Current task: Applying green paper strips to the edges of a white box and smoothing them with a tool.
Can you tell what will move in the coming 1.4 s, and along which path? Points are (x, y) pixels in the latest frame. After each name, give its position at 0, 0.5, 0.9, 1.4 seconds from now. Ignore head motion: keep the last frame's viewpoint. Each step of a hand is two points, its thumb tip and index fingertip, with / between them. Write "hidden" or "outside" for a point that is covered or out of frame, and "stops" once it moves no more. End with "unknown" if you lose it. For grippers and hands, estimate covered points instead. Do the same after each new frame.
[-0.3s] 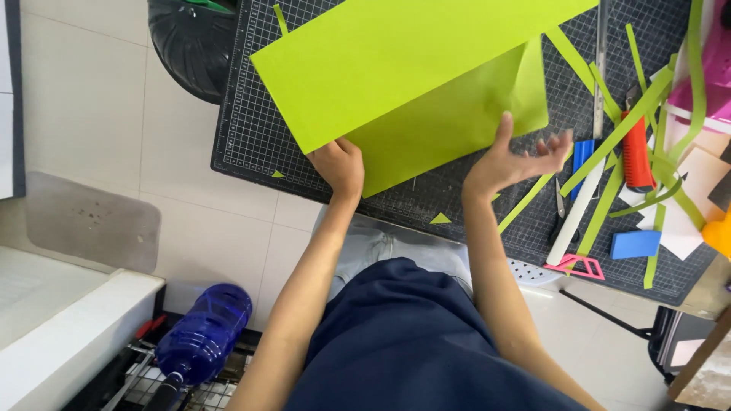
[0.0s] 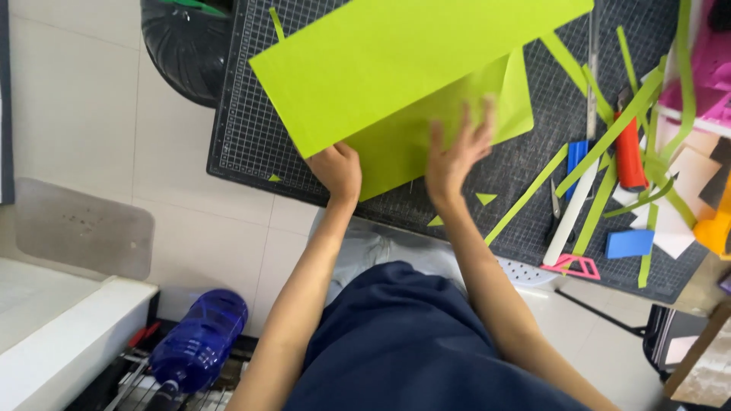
left hand: (328, 137)/(326, 122) (330, 144)/(315, 113) (330, 146)/(320, 115) (325, 141)/(313, 110)
right hand: (439, 119)/(467, 100) (481, 82)/(491, 93) (494, 97)/(491, 81) (492, 88)/(480, 84)

